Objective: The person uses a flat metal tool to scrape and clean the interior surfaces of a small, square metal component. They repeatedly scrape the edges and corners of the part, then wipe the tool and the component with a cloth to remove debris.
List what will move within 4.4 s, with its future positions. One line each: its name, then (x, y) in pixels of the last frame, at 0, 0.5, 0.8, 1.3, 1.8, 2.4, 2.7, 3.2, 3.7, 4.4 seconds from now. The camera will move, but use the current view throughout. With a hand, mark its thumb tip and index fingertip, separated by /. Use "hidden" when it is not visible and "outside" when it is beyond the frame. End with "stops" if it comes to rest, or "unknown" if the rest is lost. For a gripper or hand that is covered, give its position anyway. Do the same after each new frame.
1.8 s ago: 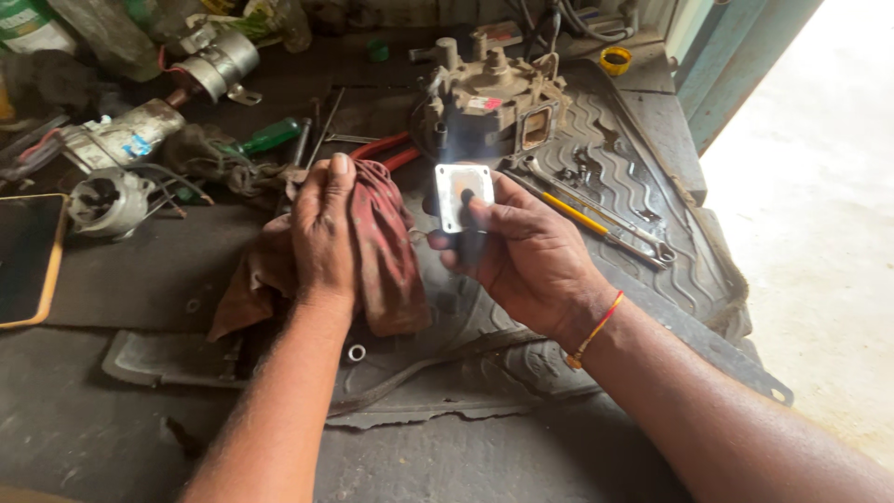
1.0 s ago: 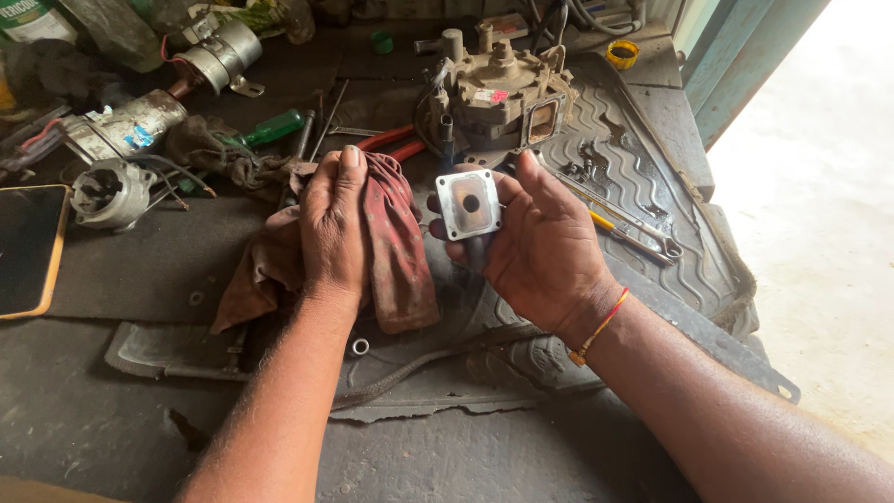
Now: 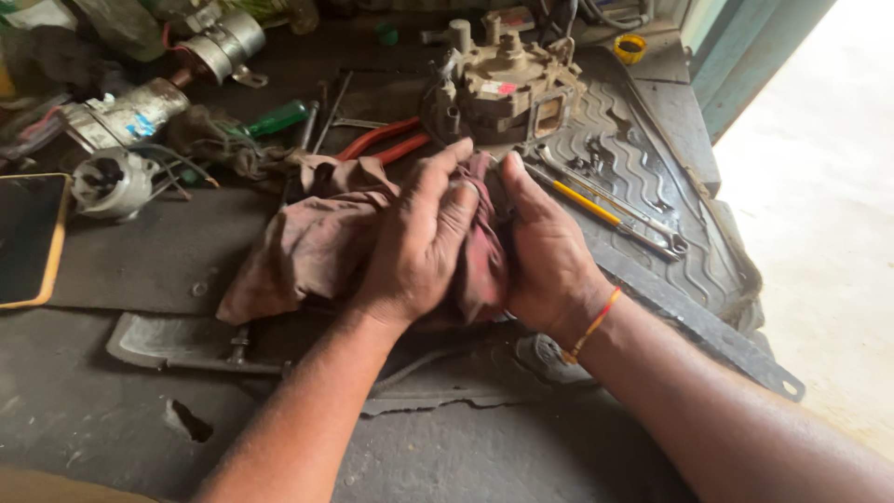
square metal cover with pipe spout: (500, 203) (455, 207) (485, 185) (481, 190) (488, 179) (462, 190) (441, 200) (432, 212) (467, 224) (461, 205)
dirty red cloth rag: (370, 238) (397, 242) (369, 232) (396, 239) (345, 250) (394, 242) (389, 245) (387, 265) (412, 256) (405, 249)
left hand: (472, 182)/(472, 143) (381, 151)/(413, 176) (326, 145)/(371, 151) (372, 152)/(400, 172) (472, 196)/(458, 171) (400, 160)/(418, 162) (386, 160)/(397, 159) (397, 180)/(419, 186) (414, 190)/(421, 183) (400, 181)/(411, 178)
right hand: (510, 152)/(449, 168) (463, 175)/(434, 193) (516, 163)/(493, 173) (505, 179)/(484, 158) (505, 178)/(502, 158) (461, 183)/(437, 190) (437, 237)/(424, 177) (448, 240)/(410, 207) (479, 196)/(457, 190) (459, 213)/(459, 174)

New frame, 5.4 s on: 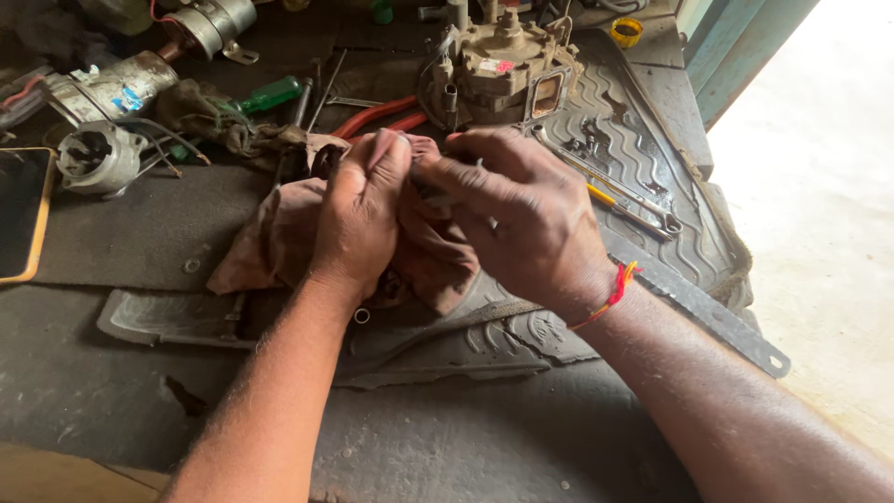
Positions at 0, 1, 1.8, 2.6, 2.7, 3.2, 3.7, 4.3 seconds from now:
square metal cover with pipe spout: (450, 189) (477, 154) (476, 184) (481, 168) (491, 165) (476, 180) (452, 153) (468, 174)
dirty red cloth rag: (405, 235) (394, 210) (316, 223) (402, 212) (382, 203) (313, 220) (326, 221) (326, 221)
left hand: (391, 139)/(422, 139) (367, 133)/(382, 142) (422, 168)/(427, 167) (376, 126)/(407, 162) (319, 113)/(366, 130) (446, 156)/(437, 154) (404, 137)/(416, 147) (416, 137)/(416, 149)
right hand: (458, 196)/(422, 156) (525, 146)/(505, 153) (511, 161)/(481, 167) (509, 156)/(496, 170) (516, 152)/(507, 167) (502, 166)/(491, 181) (483, 156)/(492, 132) (471, 184)/(477, 140)

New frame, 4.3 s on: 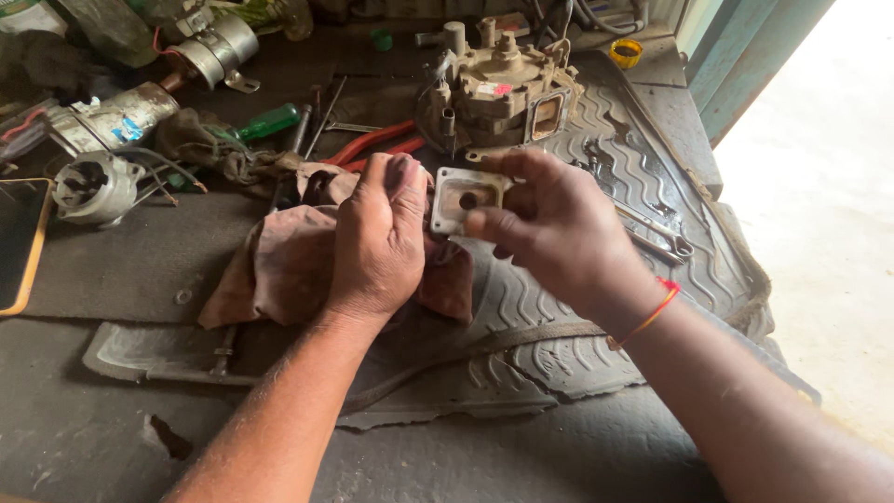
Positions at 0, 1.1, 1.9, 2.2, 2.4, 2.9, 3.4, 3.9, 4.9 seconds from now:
square metal cover with pipe spout: (468, 203) (481, 164) (481, 199) (483, 202) (490, 206) (486, 216) (481, 230) (482, 222) (491, 221)
dirty red cloth rag: (321, 254) (383, 228) (422, 258) (389, 242) (418, 243) (341, 254) (335, 258) (339, 256) (345, 270)
left hand: (414, 167)/(414, 177) (334, 143)/(358, 162) (434, 192)/(451, 196) (351, 152)/(379, 156) (396, 173)/(428, 146) (454, 193)/(459, 185) (458, 205)/(457, 195) (455, 205)/(461, 189) (462, 198)/(476, 221)
right hand: (470, 214)/(476, 168) (492, 189)/(494, 122) (503, 212)/(482, 163) (509, 213)/(490, 157) (511, 200)/(489, 164) (493, 189)/(492, 187) (481, 206)/(478, 199) (487, 201)/(485, 194) (499, 185)/(503, 168)

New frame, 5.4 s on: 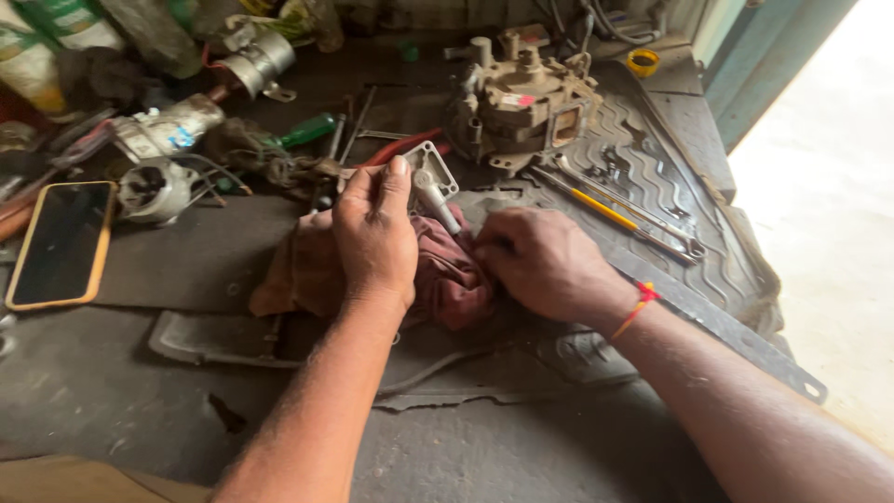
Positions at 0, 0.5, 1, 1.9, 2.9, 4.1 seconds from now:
square metal cover with pipe spout: (423, 179) (424, 183) (472, 226) (467, 240) (476, 248) (479, 243)
dirty red cloth rag: (426, 268) (431, 272) (501, 240) (495, 271) (509, 265) (511, 283)
left hand: (396, 156)/(410, 168) (403, 158)/(410, 183) (462, 191)/(451, 218) (461, 195)/(446, 229) (472, 189)/(473, 235) (508, 273)/(496, 242)
right hand: (486, 251)/(488, 246) (465, 281)/(472, 252) (516, 204)/(511, 180) (485, 227)/(484, 206) (493, 222)/(487, 197) (472, 220)/(482, 211)

